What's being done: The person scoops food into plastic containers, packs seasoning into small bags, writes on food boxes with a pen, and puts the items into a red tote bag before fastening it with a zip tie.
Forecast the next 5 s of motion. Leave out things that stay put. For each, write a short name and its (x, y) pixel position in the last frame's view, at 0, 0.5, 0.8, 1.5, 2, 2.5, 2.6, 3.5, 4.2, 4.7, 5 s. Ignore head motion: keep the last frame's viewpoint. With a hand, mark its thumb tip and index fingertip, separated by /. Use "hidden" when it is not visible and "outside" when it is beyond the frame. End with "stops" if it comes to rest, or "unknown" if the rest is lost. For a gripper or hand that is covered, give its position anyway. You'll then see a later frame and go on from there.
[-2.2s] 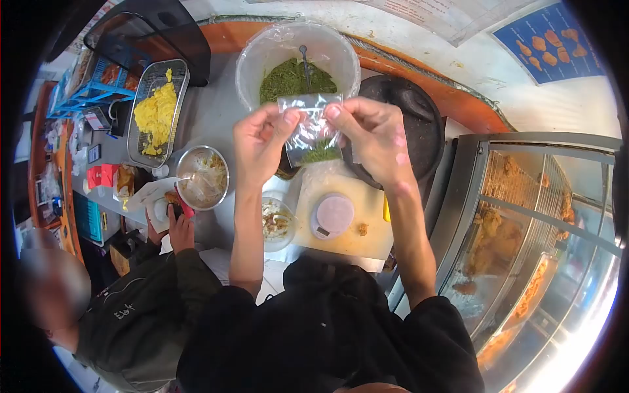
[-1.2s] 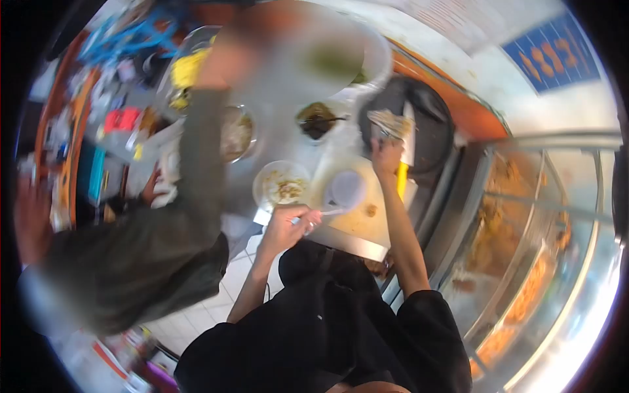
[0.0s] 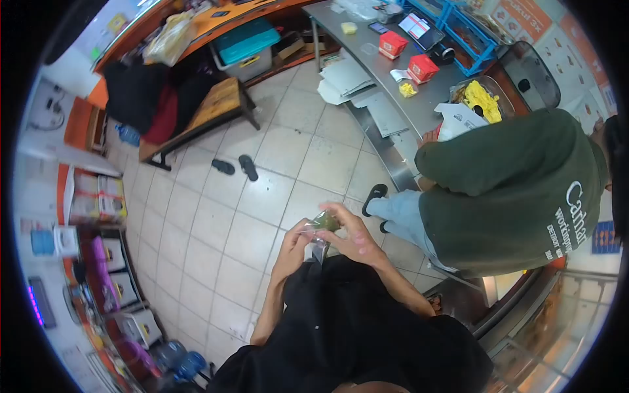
small clear bag of green seasoning: (325, 223) (398, 71) hidden hidden hidden hidden hidden hidden (393, 66) (393, 66) hidden
small clear bag of dark seasoning: (316, 248) (397, 56) hidden hidden hidden hidden hidden hidden (407, 65) stops
red tote bag: hidden hidden hidden hidden (287, 35) (284, 26) (291, 16) outside stops
blue pen: hidden hidden hidden hidden hidden (419, 49) (419, 49) (419, 49) (412, 41) (404, 33) (412, 36)
teal storage bin lid: (247, 41) (247, 41) (247, 41) (247, 41) (250, 49) (257, 34) stops
left hand: (311, 232)/(318, 236) (270, 72)/(277, 70) (241, 62)/(244, 59) (248, 53)/(253, 59) (245, 50)/(251, 53) (270, 14)/(274, 21) outside/(289, 1) outside/(342, 1) (358, 11)/(368, 8) (393, 42)/(406, 34) (383, 35)/(388, 31)
right hand: (322, 231)/(326, 218) (392, 60)/(400, 58) (305, 39)/(307, 48) (288, 31)/(289, 32) (288, 7)/(288, 10) outside outside (390, 17)/(390, 23) (419, 40)/(420, 41) (405, 36)/(406, 39) (418, 38)/(417, 38)

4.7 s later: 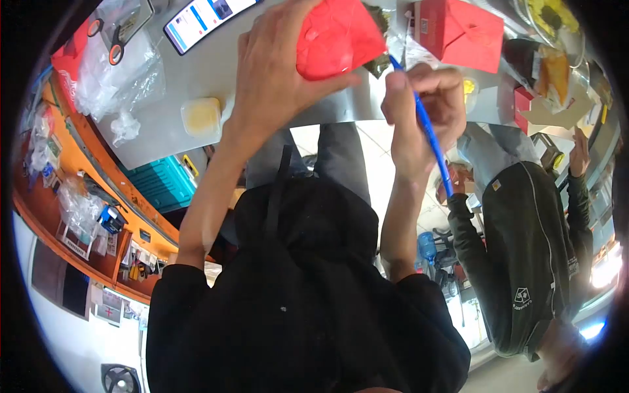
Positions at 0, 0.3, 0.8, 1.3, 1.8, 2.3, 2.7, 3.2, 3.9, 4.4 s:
red food box: (339, 37) (328, 48) (325, 49) (313, 46) (316, 42) stops
blue pen: (423, 123) (440, 68) (388, 92) (344, 87) (346, 92) (347, 99) (353, 97) (354, 102) (364, 96) (362, 99)
left hand: (350, 79)/outside (323, 121)/(273, 60) (327, 83)/(296, 17) stops
right hand: (398, 75)/(411, 79) outside/(417, 2) (349, 40)/(369, 48) (298, 33)/(317, 45) (304, 33)/(322, 44) (313, 32)/(335, 45) (317, 29)/(340, 42) (319, 36)/(339, 49) (318, 29)/(339, 39) (314, 32)/(332, 45)

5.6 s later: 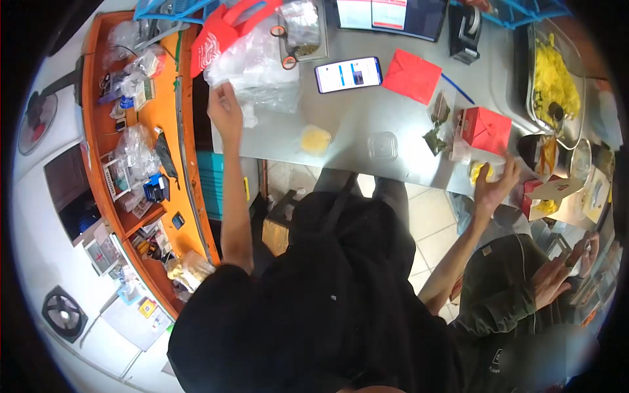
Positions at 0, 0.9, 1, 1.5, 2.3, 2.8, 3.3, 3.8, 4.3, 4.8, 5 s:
red tote bag: (216, 41) (260, 148) (245, 156) (220, 141) (243, 112) (251, 108) (259, 163) (225, 140) (220, 150) (227, 147) (227, 147)
red food box: (486, 130) (486, 130) (486, 130) (486, 130) (246, 165) hidden hidden hidden hidden hidden hidden
left hand: (230, 85)/(229, 84) (184, 113)/(184, 112) (171, 133)/(167, 133) (162, 142)/(151, 132) (185, 119)/(174, 100) (204, 167)/(204, 146) (202, 181)/(196, 165) (179, 145)/(180, 135) (182, 136)/(177, 127) (180, 117)/(154, 98) (279, 130)/(266, 114)
right hand: (489, 164)/(504, 151) (180, 173)/(174, 125) (207, 155)/(196, 123) (408, 133)/(418, 100) (251, 178)/(250, 104) (201, 135)/(202, 112) (225, 185)/(225, 173) (203, 199)/(202, 183) (484, 149)/(490, 143) (489, 114)/(494, 111) (469, 90)/(471, 90)

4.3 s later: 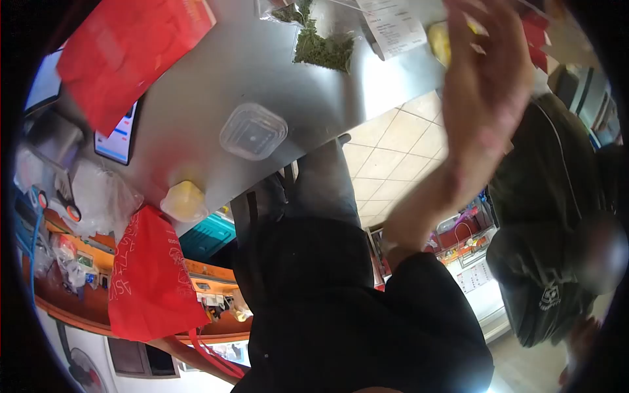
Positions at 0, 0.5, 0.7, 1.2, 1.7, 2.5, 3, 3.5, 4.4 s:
blue pen: outside outside outside (551, 40) (448, 54) (490, 86) (401, 59) (412, 68) (421, 89)
white paper receipt: (391, 25) (391, 25) (391, 25) (394, 18) (388, 22) (368, 33) (365, 28) (367, 30) (369, 30)
left hand: (130, 328)/(121, 323) (125, 381)/(110, 387) (149, 374)/(129, 360) (394, 40)/outside (380, 38)/outside (360, 54)/outside (361, 48)/outside (366, 40)/outside (360, 55)/outside

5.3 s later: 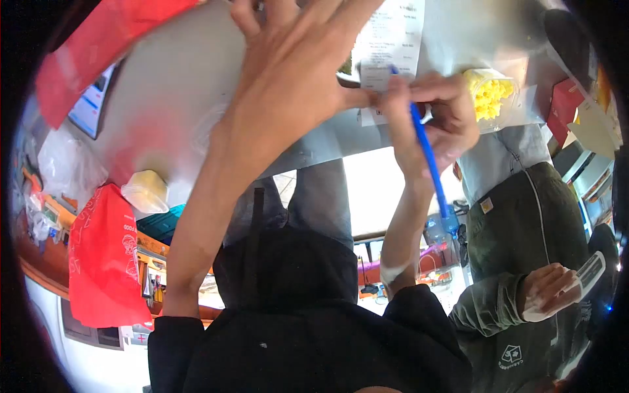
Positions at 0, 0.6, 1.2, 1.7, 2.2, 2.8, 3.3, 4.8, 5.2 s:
red tote bag: (105, 260) (105, 260) (105, 260) (105, 260) (110, 281) (104, 291) (100, 304) stops
blue pen: (423, 142) (416, 26) stops
white paper receipt: (389, 54) (393, 18) stops

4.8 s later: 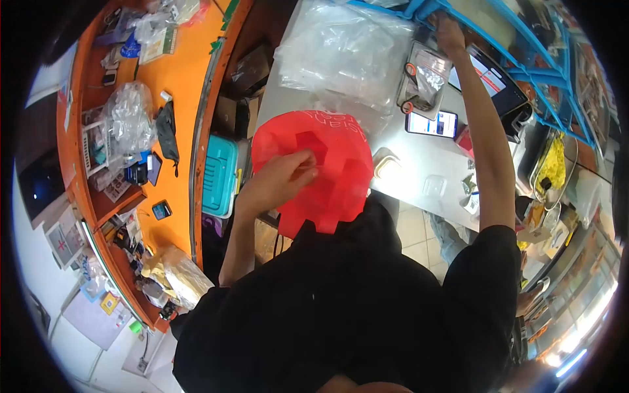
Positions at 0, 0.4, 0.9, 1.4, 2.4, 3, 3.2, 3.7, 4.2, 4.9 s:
red tote bag: (316, 167) (316, 167) (316, 167) (314, 170) (326, 176) (326, 176) (325, 174) (319, 168) stops
clear plastic container lid: (433, 186) (433, 186) (433, 186) (433, 186) (443, 192) (444, 195) (443, 194) (441, 192) (474, 219) (474, 216)
small plastic container of scrambled egg: (488, 217) (488, 217) (488, 217) (488, 217) (488, 217) (488, 217) (488, 217) (488, 217) (487, 217) (458, 213)
orange sauce packet: hidden (462, 39) (342, 195) hidden hidden hidden hidden hidden hidden hidden
left hand: (316, 175)/(310, 170) (315, 161)/(318, 166) (316, 182)/(314, 176) (307, 192)/(307, 184) (306, 172)/(321, 135) (331, 167)/(325, 115) (304, 147)/(315, 120) (344, 147)/(336, 120) (484, 217)/(480, 213) (473, 214)/(473, 207)
right hand: (436, 30)/(436, 21) (465, 35)/(465, 17) (346, 201)/(347, 196) (335, 192)/(330, 185) (435, 197)/(455, 191) (439, 187)/(456, 188) (376, 188)/(394, 159) (431, 187)/(455, 194) (496, 225)/(503, 228) (476, 221)/(479, 214)

